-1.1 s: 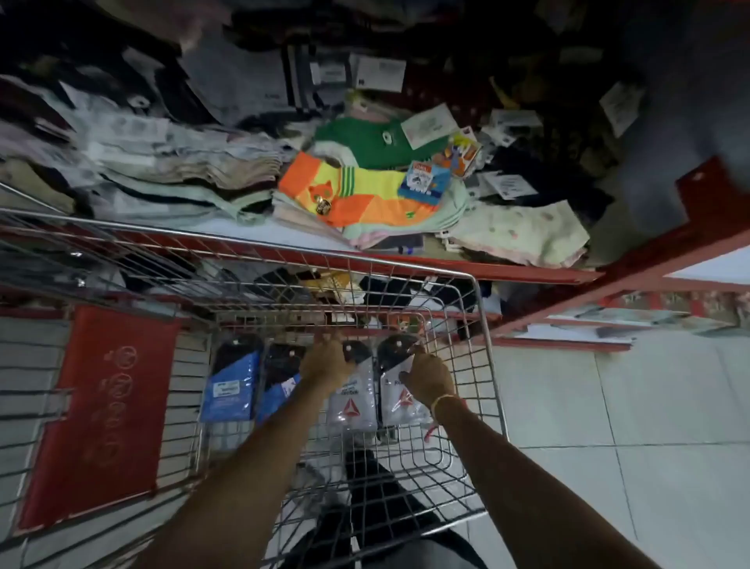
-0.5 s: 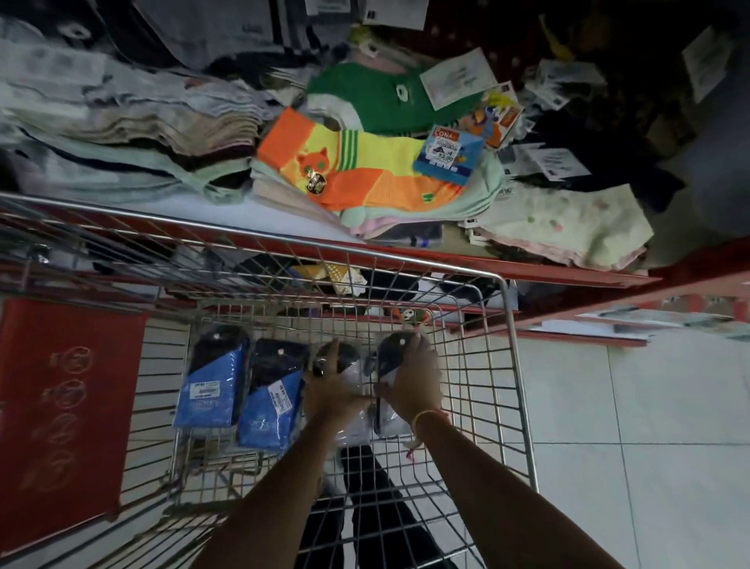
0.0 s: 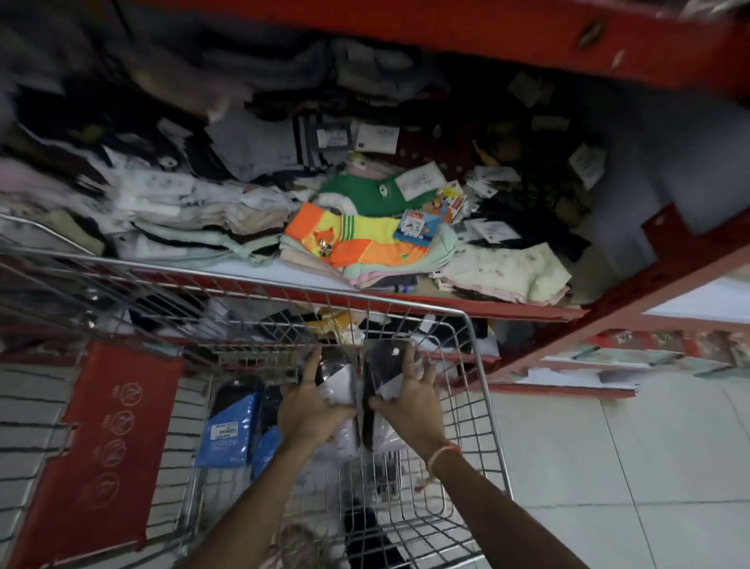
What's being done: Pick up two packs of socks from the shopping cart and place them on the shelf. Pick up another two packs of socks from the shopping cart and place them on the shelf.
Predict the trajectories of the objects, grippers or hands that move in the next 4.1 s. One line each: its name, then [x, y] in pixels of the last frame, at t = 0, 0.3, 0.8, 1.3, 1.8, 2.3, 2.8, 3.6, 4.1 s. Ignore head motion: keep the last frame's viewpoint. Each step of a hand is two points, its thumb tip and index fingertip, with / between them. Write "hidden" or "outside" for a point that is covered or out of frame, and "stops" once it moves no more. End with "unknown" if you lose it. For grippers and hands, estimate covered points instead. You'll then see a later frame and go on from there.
grey and black Reebok sock pack: [335, 401] [325, 321] outside outside outside outside stops
grey and black Reebok sock pack: [389, 395] [398, 327] outside outside outside outside stops
blue and black Jockey sock pack: [270, 432] [270, 432] [270, 432] [270, 432] [270, 432] [270, 432] [270, 432] [278, 437] [300, 430]
left hand: [358, 412]/[317, 343] [353, 336]/[304, 237] [426, 10]/outside outside outside [409, 33]/outside [258, 291]/[244, 243] [240, 410]/[226, 379] [259, 434]/[232, 386]
right hand: [367, 398]/[417, 340] [373, 333]/[438, 262] outside outside outside [492, 31]/outside [296, 281]/[319, 233] [274, 426]/[293, 400] [273, 443]/[301, 387]

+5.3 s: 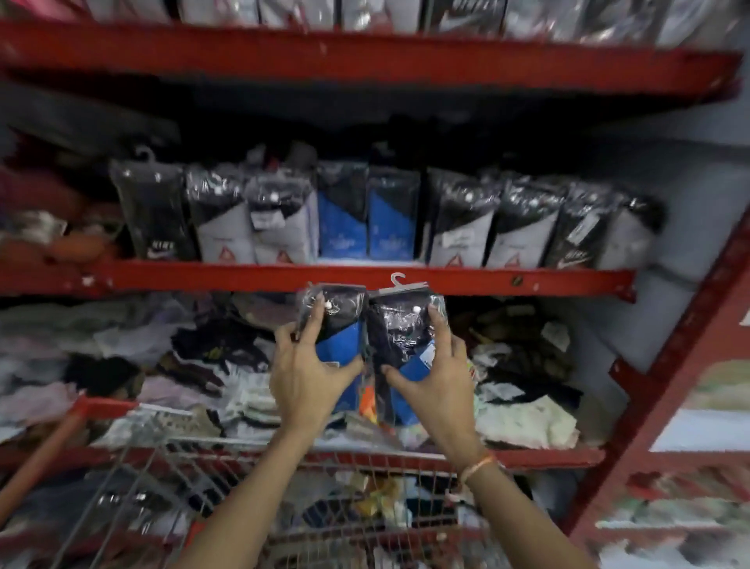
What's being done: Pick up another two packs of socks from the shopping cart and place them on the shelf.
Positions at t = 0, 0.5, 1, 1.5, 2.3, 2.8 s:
blue and black Jockey sock pack: [334, 346] [356, 175] [350, 212] [348, 221] stops
blue and black Jockey sock pack: [404, 352] [429, 176] [407, 205] [406, 210] [414, 211] [414, 211]
left hand: [364, 359]/[320, 298] [381, 195]/[337, 135] [375, 237]/[338, 194] [354, 248]/[354, 174] [430, 229]/[422, 166] [457, 231]/[461, 167]
right hand: [385, 367]/[433, 305] [397, 197]/[450, 155] [382, 231]/[422, 195] [398, 246]/[407, 170] [467, 247]/[471, 177] [509, 249]/[524, 184]

